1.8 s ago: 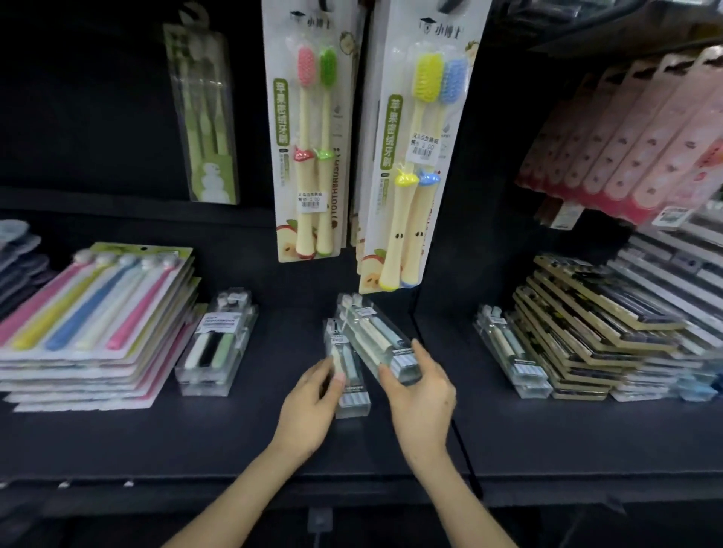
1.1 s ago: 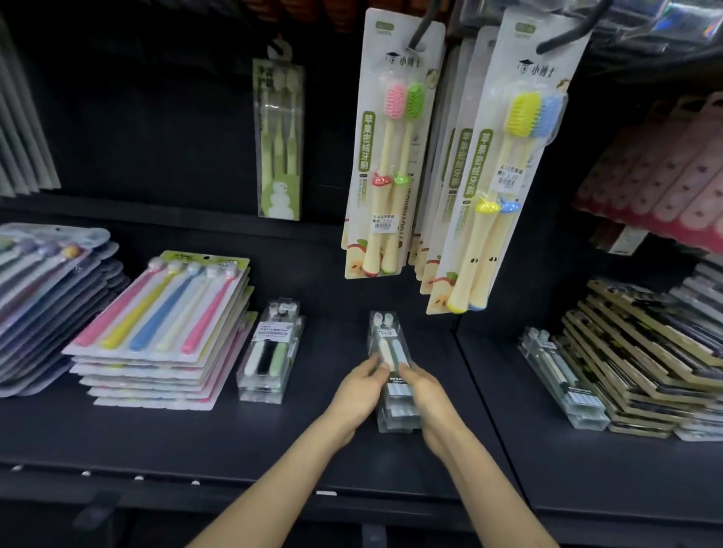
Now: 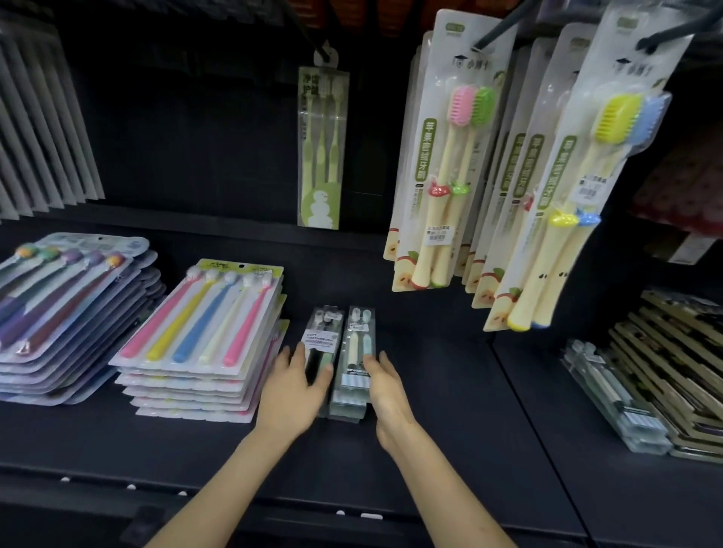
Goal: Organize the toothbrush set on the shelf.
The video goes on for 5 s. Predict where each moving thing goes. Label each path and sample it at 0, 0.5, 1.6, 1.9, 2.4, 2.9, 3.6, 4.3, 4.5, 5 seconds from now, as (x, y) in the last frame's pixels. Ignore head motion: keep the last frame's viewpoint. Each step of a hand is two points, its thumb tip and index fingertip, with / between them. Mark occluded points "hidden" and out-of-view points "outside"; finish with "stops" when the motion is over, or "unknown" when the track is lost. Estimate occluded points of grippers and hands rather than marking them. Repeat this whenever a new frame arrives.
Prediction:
clear boxes of pale toothbrushes: (616, 397) (616, 397) (602, 388) (591, 386) (403, 369) (382, 367) (380, 362) stops
left hand: (329, 359)/(300, 334) (354, 372)/(345, 344) (358, 387)/(350, 373) (361, 386)/(353, 369) (356, 386)/(354, 363) (358, 385)/(349, 351) (324, 414)/(300, 351) (320, 401)/(300, 345) (320, 398)/(296, 343) (319, 402)/(291, 346)
right hand: (362, 354)/(377, 346) (363, 378)/(361, 362) (611, 420)/(636, 406) (595, 437)/(614, 414) (396, 408)/(421, 370) (388, 394)/(395, 347) (340, 412)/(382, 340) (351, 400)/(379, 338) (350, 399)/(379, 338) (353, 401)/(387, 338)

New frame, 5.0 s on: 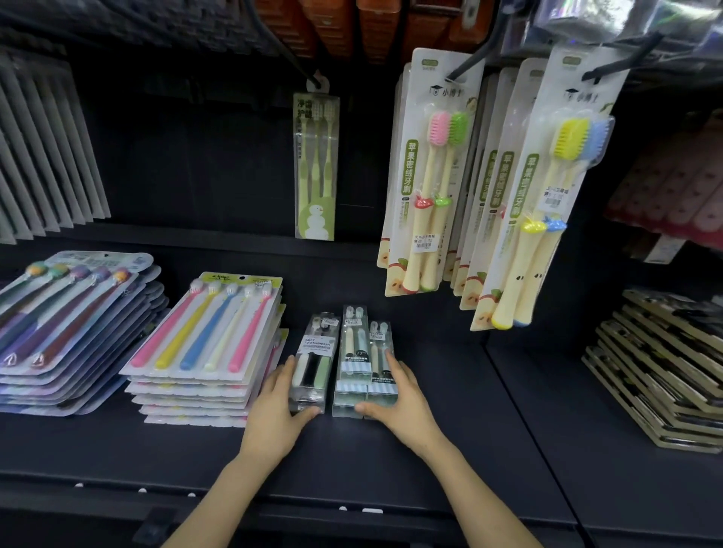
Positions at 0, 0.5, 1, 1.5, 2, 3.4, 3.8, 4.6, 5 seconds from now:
stack of gold and black toothbrush boxes: (676, 337) (676, 337) (676, 337) (676, 339) (675, 346) (610, 415) (609, 421) (509, 404) (500, 392)
left hand: (319, 406)/(292, 353) (496, 445)/(488, 424) (676, 351)/(628, 349) outside/(638, 336) (722, 344)/(678, 321) (679, 438)/(579, 364) (669, 393)/(602, 360) (559, 452)/(485, 382) (501, 392)/(468, 377)
right hand: (352, 403)/(383, 342) (639, 439)/(660, 432) outside outside outside (650, 461)/(623, 394) (641, 423)/(624, 376) (536, 373)/(518, 387) (534, 390)/(522, 370)

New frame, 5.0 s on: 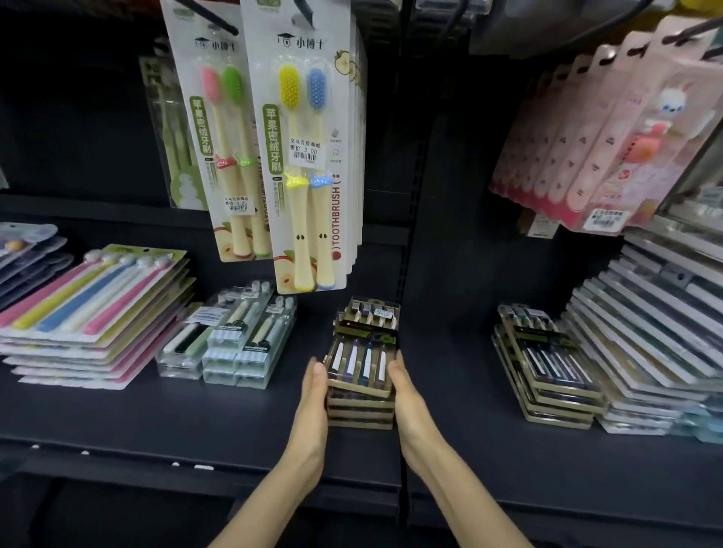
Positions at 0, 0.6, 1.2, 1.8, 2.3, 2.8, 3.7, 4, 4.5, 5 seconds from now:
stack of gold and black toothbrush boxes: (363, 362) (340, 342) stops
stack of gold and black toothbrush boxes: (547, 365) (547, 365) (547, 365) (547, 365) (545, 363) (486, 361) (414, 349) (403, 348) stops
left hand: (328, 357)/(330, 346) (309, 339)/(318, 330) (310, 342)/(322, 333) (330, 368)/(323, 350) (511, 345)/(515, 353) (465, 356)/(492, 359) (335, 350)/(334, 336) (323, 330)/(321, 314) (316, 342)/(323, 315) (346, 347)/(325, 316)
right hand: (388, 359)/(386, 340) (366, 329)/(350, 327) (368, 342)/(361, 325) (497, 357)/(498, 349) (588, 363)/(588, 368) (513, 370)/(499, 360) (437, 337)/(427, 336) (423, 340)/(421, 327) (421, 347)/(425, 330) (430, 342)/(426, 322)

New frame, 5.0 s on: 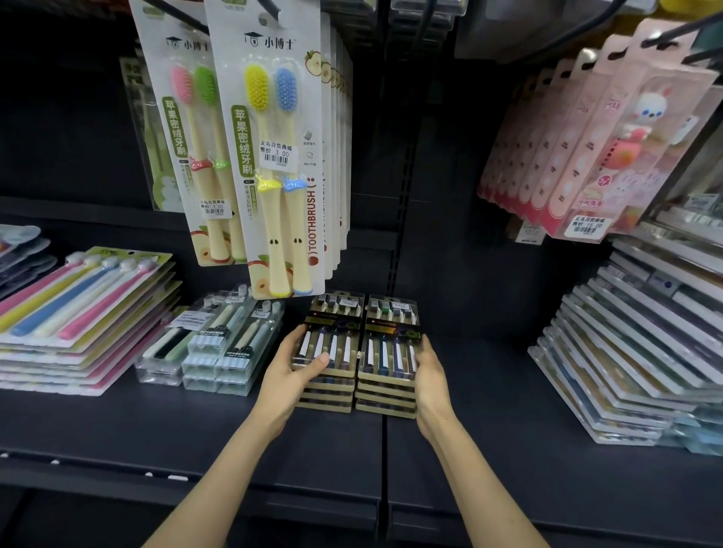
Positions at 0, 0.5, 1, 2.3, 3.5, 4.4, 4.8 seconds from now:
clear pack of pastel toothbrushes: outside outside outside outside outside (692, 487) outside
clear pack of pastel toothbrushes: outside outside outside outside (631, 479) (562, 462) (620, 500)
clear packs of pastel toothbrushes: outside outside outside outside (604, 502) (647, 547) (647, 547)
left hand: (329, 354)/(309, 321) (334, 399)/(292, 327) (329, 406)/(297, 358) outside (587, 438)/(550, 387) (513, 425)/(500, 397) (523, 397)/(497, 361)
right hand: (416, 349)/(414, 328) (386, 406)/(419, 342) (427, 410)/(462, 353) outside (622, 464)/(603, 420) (632, 486)/(608, 464) (669, 485)/(640, 445)

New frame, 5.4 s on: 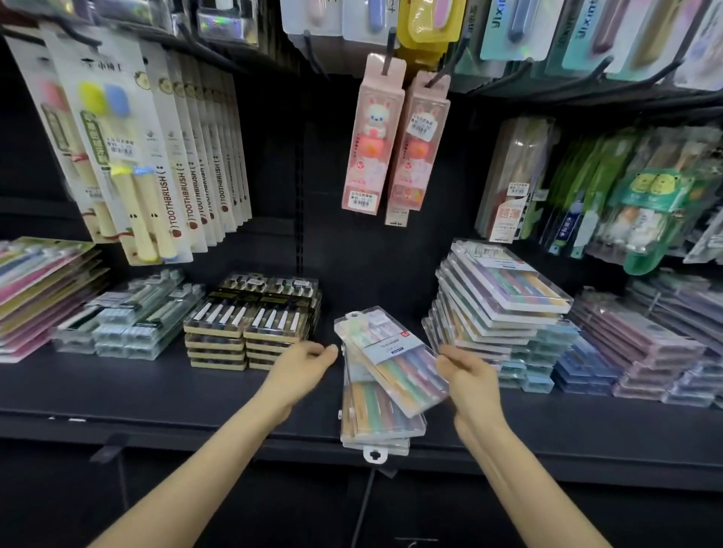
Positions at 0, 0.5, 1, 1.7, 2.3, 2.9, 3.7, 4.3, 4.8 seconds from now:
clear pack of pastel toothbrushes: (391, 359) (368, 376) (314, 359) (342, 379) (344, 387) (293, 361) (300, 346) (368, 385) (371, 390)
clear pack of pastel toothbrushes: (378, 398) (378, 398) (383, 394) (431, 359) (378, 376) (340, 360) (346, 348) (388, 366) (387, 369)
clear packs of pastel toothbrushes: (375, 424) (375, 424) (375, 424) (375, 424) (375, 424) (385, 415) (386, 392) (394, 393) (375, 400)
left hand: (338, 343)/(329, 347) (370, 361)/(369, 372) (315, 352)/(299, 328) (335, 370)/(334, 367) (369, 375)/(360, 378) (328, 360)/(312, 341) (328, 347)/(324, 329) (378, 357)/(379, 367) (378, 350)/(375, 368)
right hand: (437, 364)/(436, 350) (386, 388)/(382, 381) (387, 403)/(402, 409) (445, 398)/(442, 410) (398, 388)/(410, 420) (383, 435)/(388, 419) (413, 391)/(406, 355) (435, 383)/(428, 373) (407, 349)/(387, 360)

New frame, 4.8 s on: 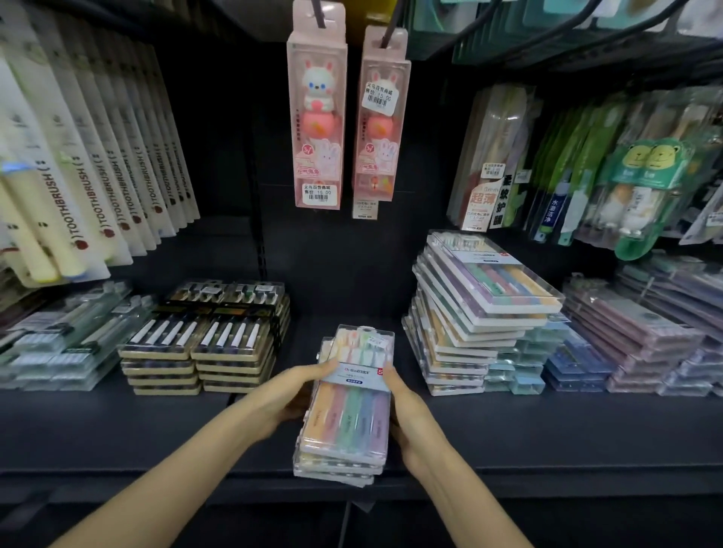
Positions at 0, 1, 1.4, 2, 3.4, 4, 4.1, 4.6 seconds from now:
clear pack of pastel toothbrushes: (341, 411) (343, 354) (344, 372) (345, 359) (326, 343) (322, 334) stops
clear pack of pastel toothbrushes: (352, 393) (347, 376) (343, 384) (345, 365) (325, 331) (322, 322) stops
clear packs of pastel toothbrushes: (339, 432) (334, 331) (341, 354) (343, 354) (325, 364) (322, 356) stops
left hand: (346, 365)/(347, 383) (356, 401)/(307, 312) (360, 392)/(316, 317) (358, 361)/(341, 321) (327, 396)/(323, 352) (315, 369)/(293, 312) (343, 344)/(328, 299) (495, 270)/(483, 301)
right hand: (380, 361)/(359, 373) (347, 401)/(358, 329) (352, 388)/(365, 315) (346, 342)/(357, 303) (343, 348)/(331, 337) (374, 336)/(376, 321) (428, 326)/(422, 314) (512, 272)/(519, 274)

